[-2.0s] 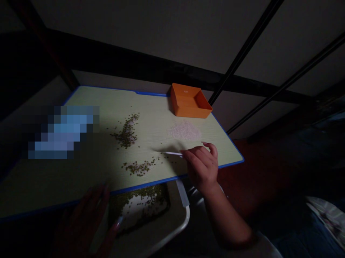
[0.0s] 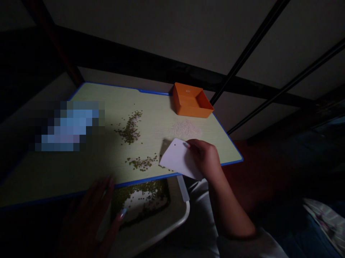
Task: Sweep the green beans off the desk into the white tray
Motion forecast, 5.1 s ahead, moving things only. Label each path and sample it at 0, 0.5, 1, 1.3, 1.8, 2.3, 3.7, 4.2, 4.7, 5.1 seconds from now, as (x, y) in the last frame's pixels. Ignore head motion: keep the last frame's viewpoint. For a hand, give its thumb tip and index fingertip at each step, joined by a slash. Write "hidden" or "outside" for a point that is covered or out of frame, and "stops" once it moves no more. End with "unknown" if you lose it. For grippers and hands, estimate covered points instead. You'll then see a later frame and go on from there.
white plastic scraper: (180, 158) (177, 164) (181, 159) (176, 162) (198, 157) (160, 189) (177, 136) (181, 135) (176, 157) (173, 158)
scattered green beans: (142, 163) (142, 164) (142, 163) (142, 164) (142, 160) (142, 160) (142, 160) (142, 160) (147, 154) (145, 154)
right hand: (189, 146)/(184, 145) (185, 150)/(180, 151) (193, 147)/(187, 147) (184, 148)/(179, 150) (215, 159)/(210, 159) (179, 203)/(167, 201) (185, 141)/(177, 140) (188, 141)/(182, 141) (190, 169)/(181, 163) (188, 168)/(180, 163)

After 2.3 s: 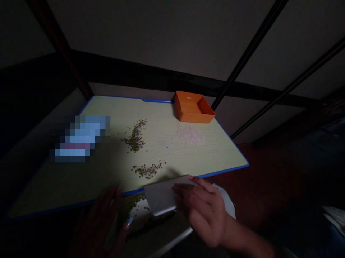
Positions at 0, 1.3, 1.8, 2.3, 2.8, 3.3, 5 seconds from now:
white plastic scraper: (166, 196) (181, 143) (185, 142) (181, 164) (178, 164) (178, 165) (179, 154)
scattered green beans: (148, 171) (148, 171) (148, 171) (153, 161) (151, 162) stops
right hand: (186, 210)/(174, 208) (189, 147)/(181, 146) (192, 147)/(185, 147) (195, 175)/(185, 169) (193, 175)/(185, 169) (194, 175)/(185, 170) (188, 164)/(180, 160)

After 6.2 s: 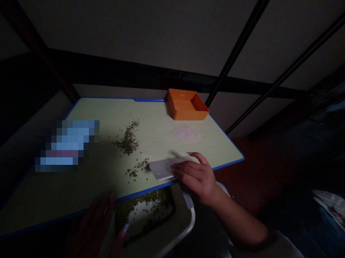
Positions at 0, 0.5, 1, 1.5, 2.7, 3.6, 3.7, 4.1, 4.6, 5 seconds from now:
white plastic scraper: (165, 168) (192, 150) (184, 160) (184, 165) (159, 171) (146, 165) (146, 167) (153, 170) (155, 176) (154, 172)
scattered green beans: (139, 168) (144, 169) (144, 169) (143, 169) (137, 172) (131, 172) (131, 173) (133, 175) stops
right hand: (180, 177)/(172, 177) (201, 154)/(193, 153) (193, 148)/(189, 149) (194, 152)/(190, 154) (166, 155)/(163, 159) (153, 149)/(152, 153) (154, 151)/(152, 154) (162, 156)/(159, 159) (163, 161)/(161, 163) (165, 157)/(161, 159)

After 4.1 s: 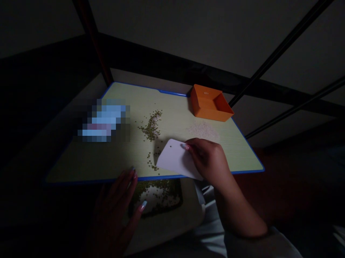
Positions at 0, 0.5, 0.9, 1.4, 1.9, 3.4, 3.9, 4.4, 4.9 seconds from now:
white plastic scraper: (176, 158) (177, 163) (176, 159) (173, 159) (174, 160) (171, 159) (167, 164) (163, 160) (198, 154)
scattered green beans: (153, 158) (154, 158) (153, 159) (152, 159) (153, 159) (151, 161) (151, 160) (155, 158) (160, 155)
right hand: (188, 146)/(182, 148) (188, 151)/(183, 153) (189, 148)/(183, 149) (184, 146)/(179, 148) (185, 148)/(181, 151) (182, 147)/(178, 149) (177, 150)/(173, 153) (172, 146)/(168, 150) (213, 143)/(210, 146)

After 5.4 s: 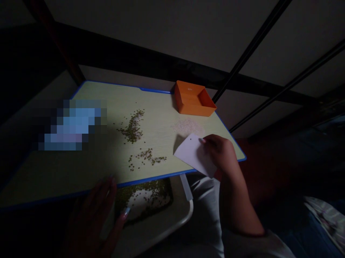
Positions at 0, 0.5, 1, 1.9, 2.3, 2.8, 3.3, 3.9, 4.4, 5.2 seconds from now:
white plastic scraper: (194, 153) (186, 157) (183, 154) (185, 159) (180, 168) (178, 160) (186, 162) (195, 165) (175, 181) (188, 160)
right hand: (203, 142)/(201, 145) (195, 142)/(193, 146) (191, 140)/(189, 144) (195, 146)/(191, 149) (189, 152)/(184, 154) (187, 146)/(182, 149) (196, 149)/(192, 151) (212, 163)/(208, 164) (192, 198)/(181, 190) (196, 175)/(188, 168)

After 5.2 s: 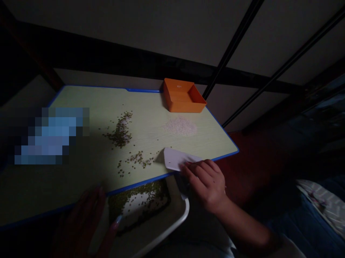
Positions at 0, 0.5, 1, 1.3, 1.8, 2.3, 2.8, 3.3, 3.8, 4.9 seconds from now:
white plastic scraper: (178, 160) (184, 152) (184, 155) (188, 163) (187, 157) (187, 162) (185, 163) (184, 163) (179, 163) (171, 135)
right hand: (188, 174)/(179, 168) (199, 161)/(194, 155) (199, 163)/(193, 159) (204, 171)/(197, 167) (202, 167)/(196, 162) (204, 171)/(197, 166) (202, 173)/(194, 168) (200, 172)/(193, 166) (195, 174)/(188, 167) (181, 139)/(176, 139)

